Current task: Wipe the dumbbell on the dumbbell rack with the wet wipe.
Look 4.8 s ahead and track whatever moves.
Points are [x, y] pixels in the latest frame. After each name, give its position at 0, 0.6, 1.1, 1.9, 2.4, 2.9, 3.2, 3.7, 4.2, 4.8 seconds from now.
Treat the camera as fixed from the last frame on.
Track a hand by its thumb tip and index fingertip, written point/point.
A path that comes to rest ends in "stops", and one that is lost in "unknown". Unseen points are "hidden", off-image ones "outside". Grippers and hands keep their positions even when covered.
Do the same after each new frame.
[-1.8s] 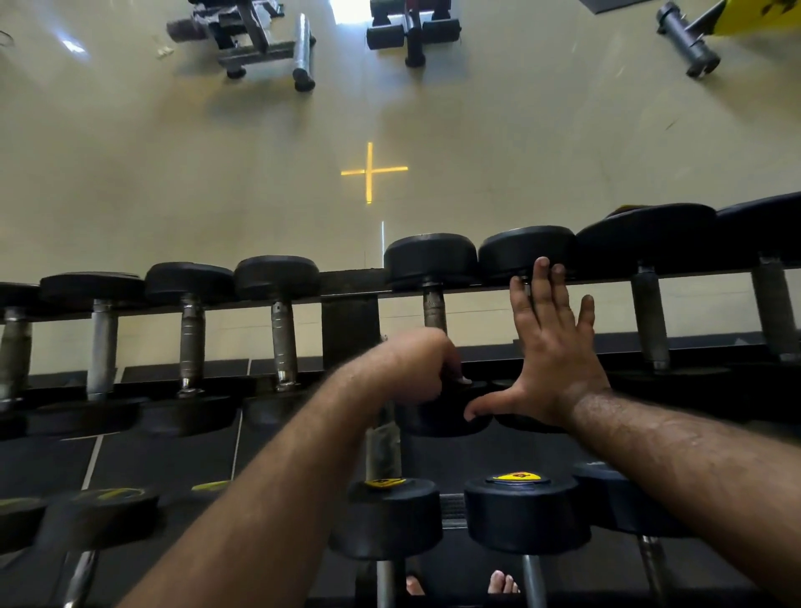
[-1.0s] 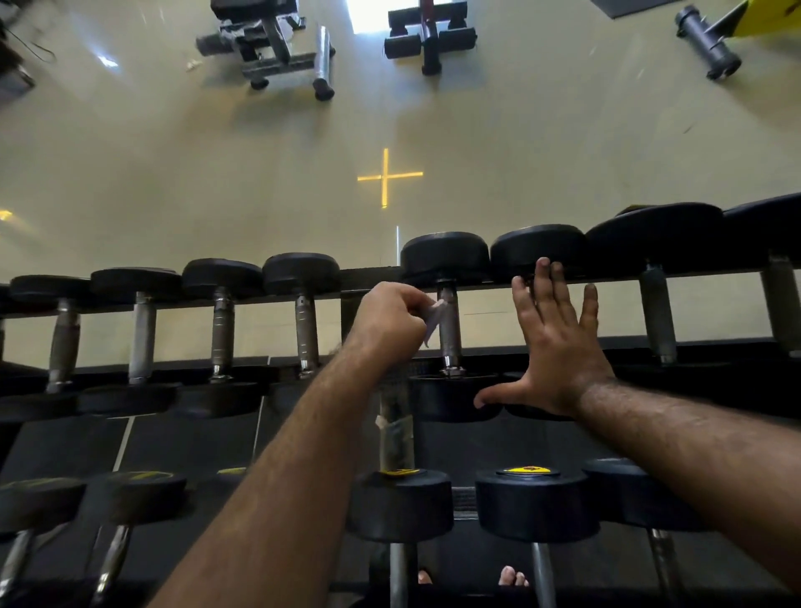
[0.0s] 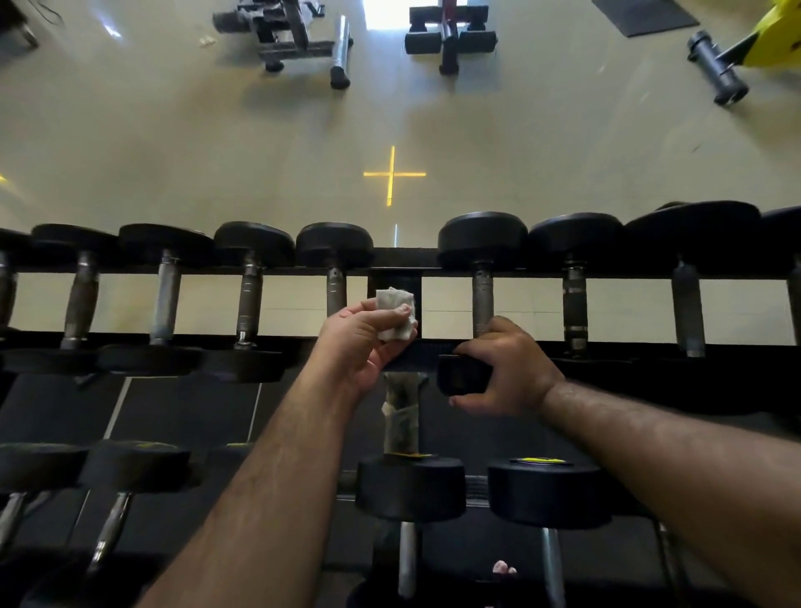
white wet wipe: [396, 312] [500, 280] [502, 275] [471, 279] [527, 352] [487, 273] [490, 296] [514, 317] [447, 289] [399, 304]
left hand: [408, 313]/[397, 305] [483, 301]/[501, 290] [483, 298]/[492, 289] [471, 277]/[475, 272] [517, 351]/[524, 350] [470, 286]/[483, 276] [474, 297]/[488, 296] [503, 316]/[519, 310] [436, 309]/[455, 283] [394, 319]/[404, 293]
right hand: [451, 401]/[459, 370] [518, 368]/[582, 271] [512, 373]/[578, 267] [512, 371]/[572, 271] [518, 370]/[567, 277] [518, 368]/[565, 279] [515, 370]/[565, 279] [515, 372]/[566, 280] [493, 418]/[503, 318] [456, 390]/[451, 360]

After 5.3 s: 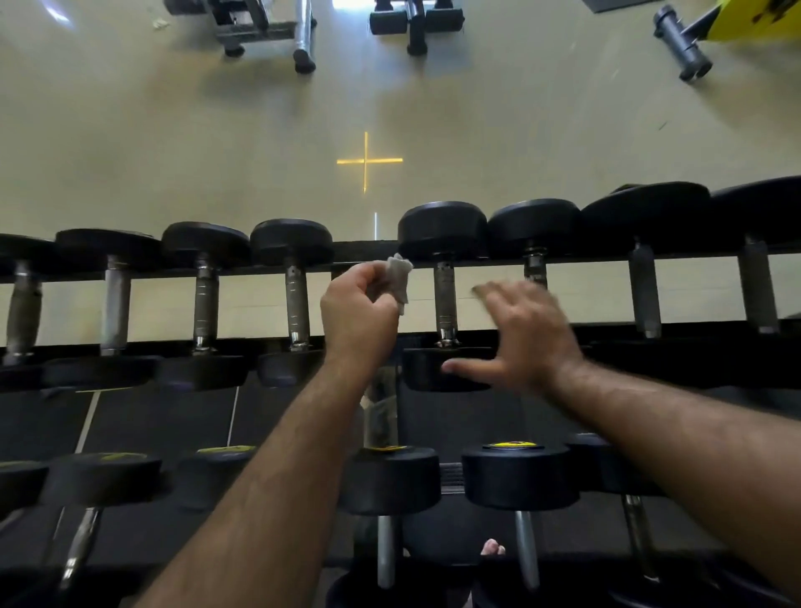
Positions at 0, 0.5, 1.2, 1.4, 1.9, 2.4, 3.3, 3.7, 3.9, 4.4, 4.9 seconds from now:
white wet wipe: [398, 278] [459, 342] [434, 330] [439, 331] [463, 269] [457, 293] [496, 369] outside outside [708, 322] [592, 287]
left hand: [390, 290]/[400, 269] [442, 332]/[459, 332] [422, 338]/[436, 335] [436, 327]/[446, 319] [444, 287]/[463, 276] [440, 303]/[463, 292] [500, 397]/[493, 351] outside outside [733, 350]/[701, 318] [608, 281]/[591, 273]
right hand: [441, 358]/[479, 289] [462, 358]/[534, 256] [459, 357]/[525, 261] [460, 358]/[525, 260] [460, 355]/[524, 261] [458, 355]/[521, 261] [541, 336]/[514, 357] outside outside [780, 331]/[772, 280] [602, 335]/[653, 260]

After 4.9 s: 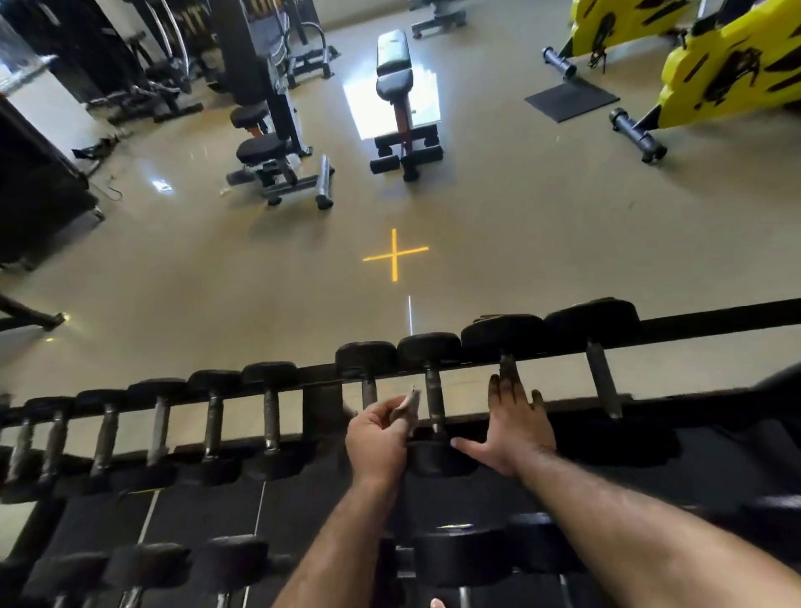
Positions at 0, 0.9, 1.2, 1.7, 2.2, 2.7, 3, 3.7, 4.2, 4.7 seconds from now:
white wet wipe: [407, 407] [450, 378] [453, 420] [431, 414] [454, 430] [446, 422] [395, 406] [360, 415] [395, 384] [445, 431]
left hand: [415, 404]/[409, 398] [433, 394]/[444, 389] [444, 416]/[456, 412] [421, 405]/[429, 405] [450, 440]/[454, 435] [438, 422]/[449, 416] [395, 418]/[399, 395] [363, 418]/[361, 409] [397, 385]/[396, 376] [435, 427]/[449, 421]
right hand: [451, 433]/[501, 369] [443, 440]/[499, 373] [445, 440]/[499, 374] [444, 440]/[496, 371] [445, 443]/[496, 372] [446, 449]/[495, 376] [447, 498]/[442, 425] [420, 480]/[419, 449] [445, 438]/[496, 362] [439, 439]/[493, 363]

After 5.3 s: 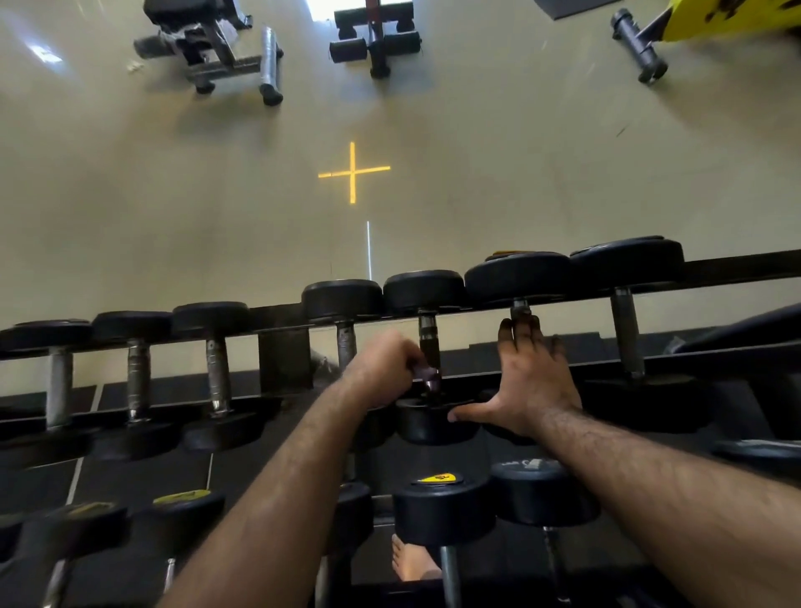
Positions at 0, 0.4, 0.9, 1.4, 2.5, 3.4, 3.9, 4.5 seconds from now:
white wet wipe: [425, 375] [428, 379] [449, 386] [444, 402] [336, 364] [406, 359] [429, 385] [444, 318]
left hand: [420, 374]/[427, 370] [427, 381]/[431, 377] [434, 391]/[444, 386] [436, 394]/[450, 389] [345, 366]/[338, 351] [398, 362]/[411, 362] [424, 395]/[427, 392] [422, 342]/[430, 339]
right hand: [443, 412]/[506, 314] [443, 412]/[507, 313] [442, 413]/[505, 313] [445, 413]/[502, 314] [420, 454]/[410, 397] [448, 420]/[493, 321] [451, 418]/[494, 325] [448, 419]/[493, 329]

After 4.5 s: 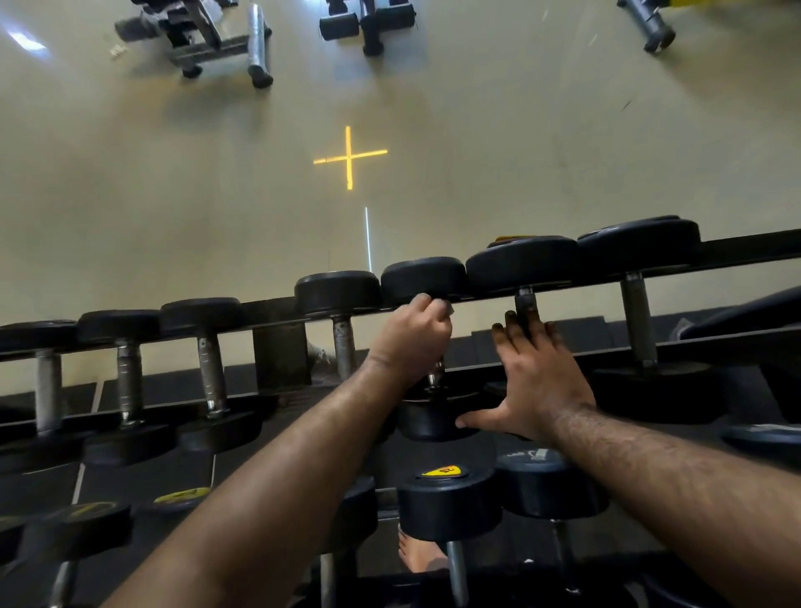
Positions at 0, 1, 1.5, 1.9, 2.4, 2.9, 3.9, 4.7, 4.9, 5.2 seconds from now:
white wet wipe: [446, 310] [440, 333] [465, 377] [529, 366] [543, 351] [556, 337] [563, 374] [549, 349] [525, 365] [555, 358]
left hand: [423, 336]/[432, 333] [429, 355]/[447, 341] [466, 384]/[466, 370] [529, 380]/[531, 363] [521, 326]/[536, 297] [536, 341]/[543, 342] [551, 371]/[555, 371] [543, 357]/[556, 349] [514, 361]/[533, 354] [549, 362]/[565, 355]
right hand: [452, 418]/[498, 320] [458, 422]/[495, 328] [504, 417]/[521, 334] [611, 393]/[671, 273] [602, 393]/[653, 283] stops

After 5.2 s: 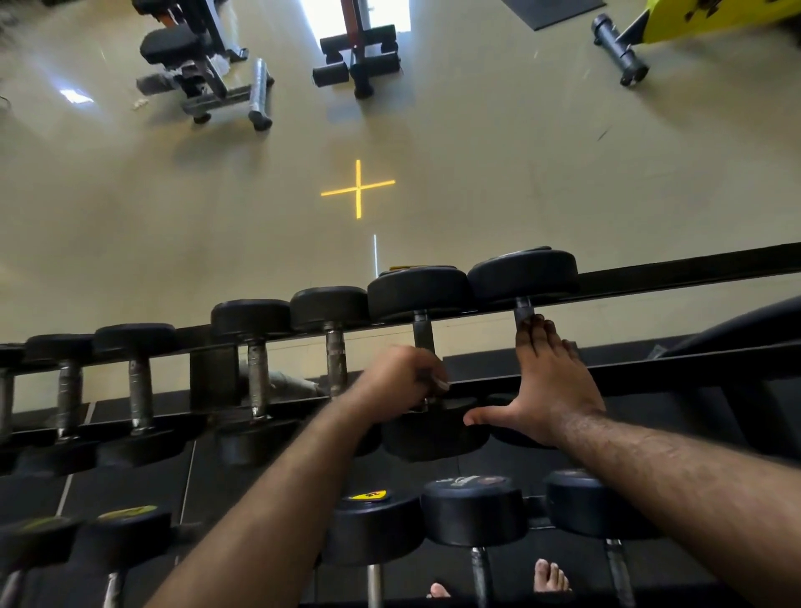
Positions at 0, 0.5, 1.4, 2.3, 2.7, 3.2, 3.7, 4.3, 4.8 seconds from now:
white wet wipe: [437, 381] [445, 397] [405, 335] [431, 350] [442, 357] [394, 357] [442, 323] [440, 389] [439, 341]
left hand: [431, 385]/[446, 378] [434, 402]/[451, 398] [406, 350]/[419, 345] [429, 344]/[438, 347] [435, 354]/[441, 361] [395, 362]/[403, 359] [424, 338]/[435, 326] [424, 379]/[452, 379] [432, 349]/[443, 333]

